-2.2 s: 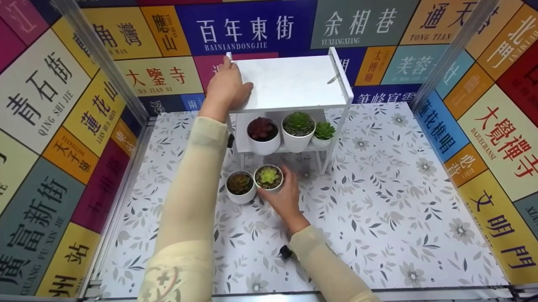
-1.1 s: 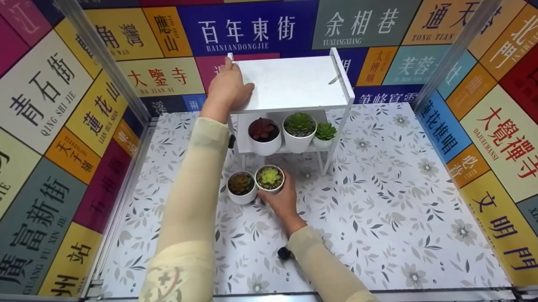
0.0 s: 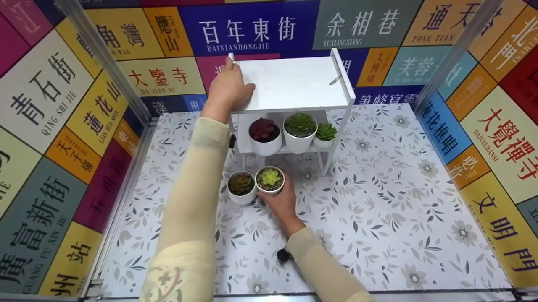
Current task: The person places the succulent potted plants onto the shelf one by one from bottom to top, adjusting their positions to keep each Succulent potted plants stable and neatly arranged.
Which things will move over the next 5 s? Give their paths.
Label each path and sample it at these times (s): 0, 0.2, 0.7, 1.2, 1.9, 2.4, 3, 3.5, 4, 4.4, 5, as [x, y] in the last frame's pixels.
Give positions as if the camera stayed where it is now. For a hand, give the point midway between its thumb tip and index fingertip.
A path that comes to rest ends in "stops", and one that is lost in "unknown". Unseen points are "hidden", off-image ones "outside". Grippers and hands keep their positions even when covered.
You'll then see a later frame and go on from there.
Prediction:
light green succulent in white pot: [270, 180] [270, 181] [270, 182] [269, 185] [273, 184] [276, 182] [280, 180] [283, 177] [286, 175] [291, 172] [303, 163]
right hand: [274, 177] [274, 177] [274, 179] [274, 182] [276, 181] [279, 179] [282, 177] [285, 175] [289, 172] [293, 169] [305, 160]

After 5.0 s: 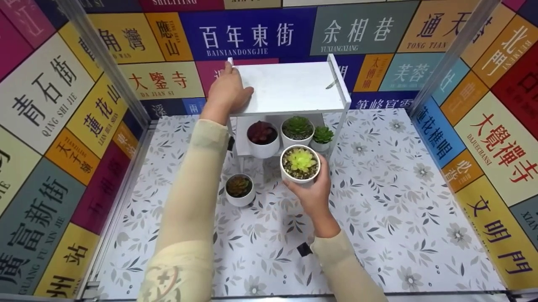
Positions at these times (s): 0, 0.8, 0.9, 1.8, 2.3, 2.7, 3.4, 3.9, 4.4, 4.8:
light green succulent in white pot: [300, 165] [311, 156] [313, 154] [328, 137] [333, 124] [335, 120] [339, 106] [339, 101] [340, 95] [339, 93]
right hand: [302, 162] [314, 152] [315, 151] [330, 133] [335, 121] [337, 116] [340, 102] [341, 96] [343, 91] [345, 89]

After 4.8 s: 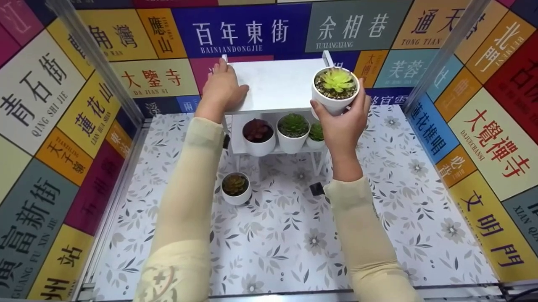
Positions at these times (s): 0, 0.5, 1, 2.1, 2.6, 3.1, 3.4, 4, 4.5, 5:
light green succulent in white pot: [335, 90] [333, 85] [330, 83] [328, 77] stops
right hand: [341, 86] [336, 83] [333, 88] [335, 98] [328, 110] [308, 125] [293, 138] [264, 167] [255, 174] [251, 176]

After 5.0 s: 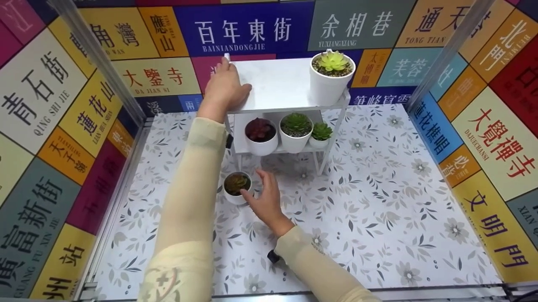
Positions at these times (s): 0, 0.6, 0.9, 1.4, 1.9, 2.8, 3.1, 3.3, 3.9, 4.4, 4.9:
reddish-green succulent in round white pot: [239, 188] [239, 188] [238, 187] [238, 187] [238, 187] [237, 186] [241, 187] [245, 187] [252, 183] [253, 178] [259, 171]
right hand: [254, 176] [249, 179] [248, 181] [247, 185] [248, 182] [244, 183] [248, 184] [252, 184] [259, 181] [259, 176] [265, 169]

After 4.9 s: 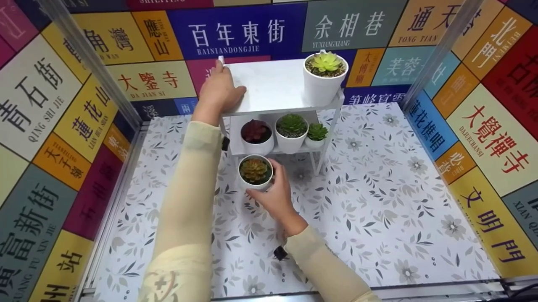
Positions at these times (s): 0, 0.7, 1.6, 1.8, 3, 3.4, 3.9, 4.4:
reddish-green succulent in round white pot: [256, 173] [265, 161] [280, 139] [281, 136] [290, 107] [287, 104] [290, 100] [289, 97]
right hand: [261, 170] [273, 158] [289, 137] [291, 133] [300, 104] [299, 100] [302, 96] [304, 92]

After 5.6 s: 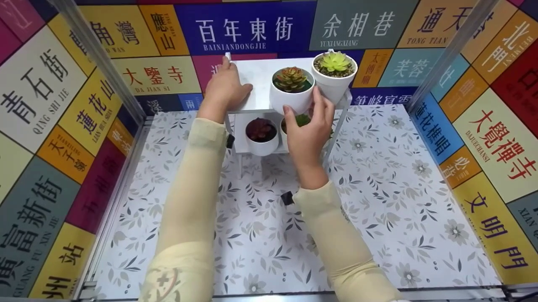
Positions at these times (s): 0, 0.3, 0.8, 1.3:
right hand: [306, 93] [305, 96] [294, 115] [281, 170]

